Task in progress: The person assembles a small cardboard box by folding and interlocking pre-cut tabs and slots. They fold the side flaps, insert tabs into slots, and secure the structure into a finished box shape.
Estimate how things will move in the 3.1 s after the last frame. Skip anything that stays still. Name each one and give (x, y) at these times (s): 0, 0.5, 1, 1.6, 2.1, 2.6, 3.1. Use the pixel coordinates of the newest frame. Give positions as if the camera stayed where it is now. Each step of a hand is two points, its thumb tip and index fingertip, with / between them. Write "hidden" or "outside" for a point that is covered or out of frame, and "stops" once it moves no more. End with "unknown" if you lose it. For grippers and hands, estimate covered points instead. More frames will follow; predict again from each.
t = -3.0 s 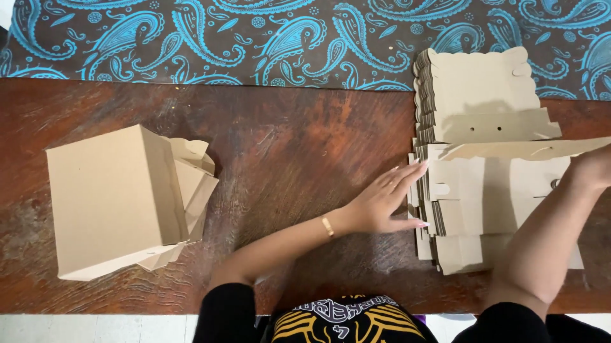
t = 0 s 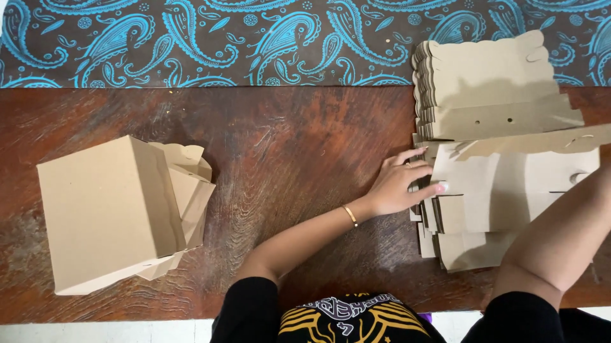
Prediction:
pre-cut cardboard box blank: (516, 167) (513, 143) (513, 142) (514, 143) (509, 144) (512, 143) (516, 140)
left hand: (441, 187)/(438, 180) (449, 164)/(434, 167) (455, 178)/(455, 155) (451, 179)/(450, 147) (458, 186)/(449, 146) (460, 192)/(463, 166) (462, 194)/(466, 165)

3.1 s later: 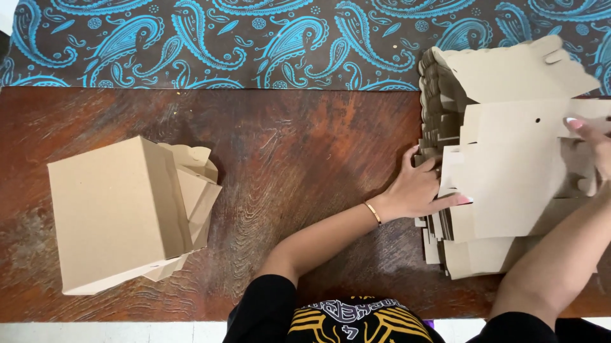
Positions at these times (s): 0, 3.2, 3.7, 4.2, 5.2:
pre-cut cardboard box blank: (520, 148) (513, 147) (527, 143) (488, 83) (334, 67)
left hand: (466, 200)/(471, 171) (475, 205)/(457, 163) (475, 219)/(459, 171) (400, 114)/(409, 104) (273, 81)/(274, 33)

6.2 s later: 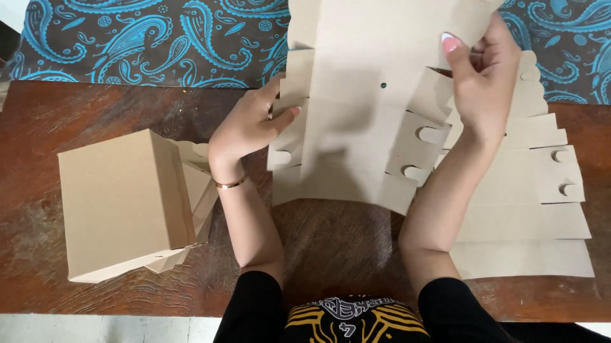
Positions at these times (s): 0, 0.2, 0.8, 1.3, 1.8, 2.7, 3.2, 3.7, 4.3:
pre-cut cardboard box blank: (361, 105) (357, 108) (347, 126) (341, 139) (341, 139) (338, 148) (340, 149) (345, 163) (340, 164)
left hand: (294, 110)/(302, 87) (301, 124)/(296, 92) (379, 173)/(366, 112) (336, 239)/(341, 194) (301, 207)/(311, 188) (306, 197)/(312, 174) (305, 209)/(306, 175) (289, 180)/(281, 185) (298, 187)/(272, 159)
right hand: (449, 35)/(455, 16) (423, 47)/(433, 43) (439, 159)/(469, 71) (376, 215)/(378, 168) (387, 215)/(386, 183) (387, 192)/(381, 172) (385, 196)/(382, 177) (408, 174)/(411, 157) (379, 204)/(384, 163)

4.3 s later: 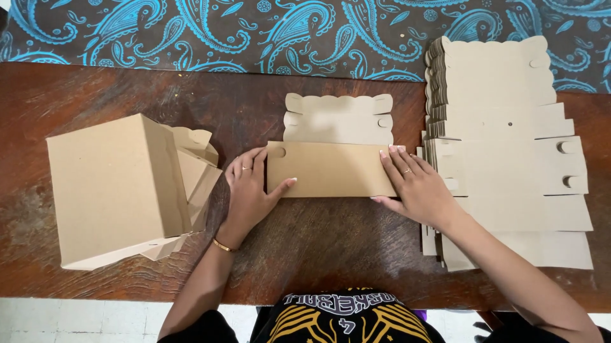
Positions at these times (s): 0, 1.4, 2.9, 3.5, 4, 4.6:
pre-cut cardboard box blank: (337, 157) (337, 147) (333, 138) (346, 164) (346, 167) (347, 174)
left hand: (293, 180)/(267, 151) (291, 177)/(281, 181) (277, 167)/(277, 174) (292, 192)/(284, 179) (281, 189)/(272, 187) (281, 192)/(284, 193)
right hand: (375, 198)/(381, 156) (367, 184)/(363, 156) (369, 158)/(374, 133) (387, 132)/(385, 114) (397, 127)/(386, 123) (386, 154)/(382, 142)

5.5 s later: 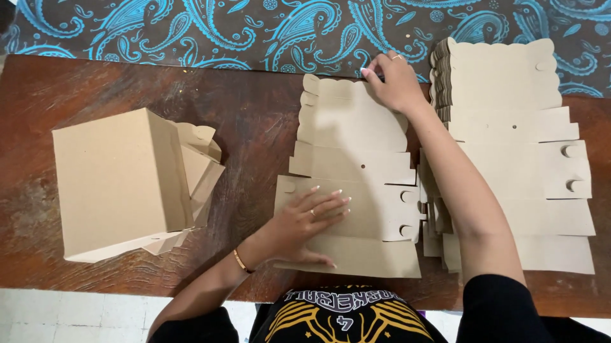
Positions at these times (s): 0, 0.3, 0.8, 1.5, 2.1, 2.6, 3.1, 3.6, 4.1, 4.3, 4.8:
pre-cut cardboard box blank: (349, 179) (348, 178) (345, 176) (344, 177) (345, 176) (343, 176) (342, 190) (342, 190) (343, 189) (343, 184) (344, 171)
left hand: (335, 265)/(348, 213) (327, 279)/(352, 215) (326, 273)/(345, 212) (328, 272)/(346, 212) (327, 272)/(345, 214) (325, 271)/(344, 212) (327, 273)/(343, 211) (330, 271)/(346, 208) (330, 271)/(342, 210) (331, 270)/(345, 210) (328, 262)/(341, 213)
right hand: (364, 70)/(371, 75) (360, 77)/(369, 78) (345, 131)/(354, 96) (293, 139)/(304, 97) (346, 109)/(348, 84) (364, 109)/(357, 100) (348, 215)/(327, 167) (348, 215)/(320, 154) (388, 208)/(371, 168) (404, 181)/(385, 166) (410, 99)/(407, 101)

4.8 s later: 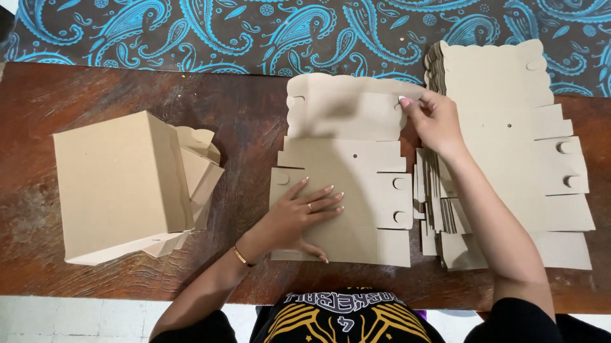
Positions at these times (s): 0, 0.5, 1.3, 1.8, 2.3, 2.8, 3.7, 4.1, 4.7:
pre-cut cardboard box blank: (342, 171) (358, 77) (318, 102) (346, 103) (353, 123) (332, 98) (331, 83) (334, 94) (382, 107)
left hand: (328, 262)/(339, 213) (363, 153)/(360, 116) (356, 69)/(348, 31) (349, 67)/(323, 52) (361, 71)/(360, 49) (378, 73)/(387, 59) (392, 81)/(416, 52) (404, 94)/(423, 71) (308, 55)/(280, 60)
right hand: (405, 100)/(402, 102) (463, 1)/(460, 37) (366, 76)/(365, 54) (395, 65)/(413, 81) (407, 59)/(420, 78) (407, 52)/(409, 70) (419, 45)/(426, 10) (420, 51)/(429, 22) (542, 30)/(503, 19)

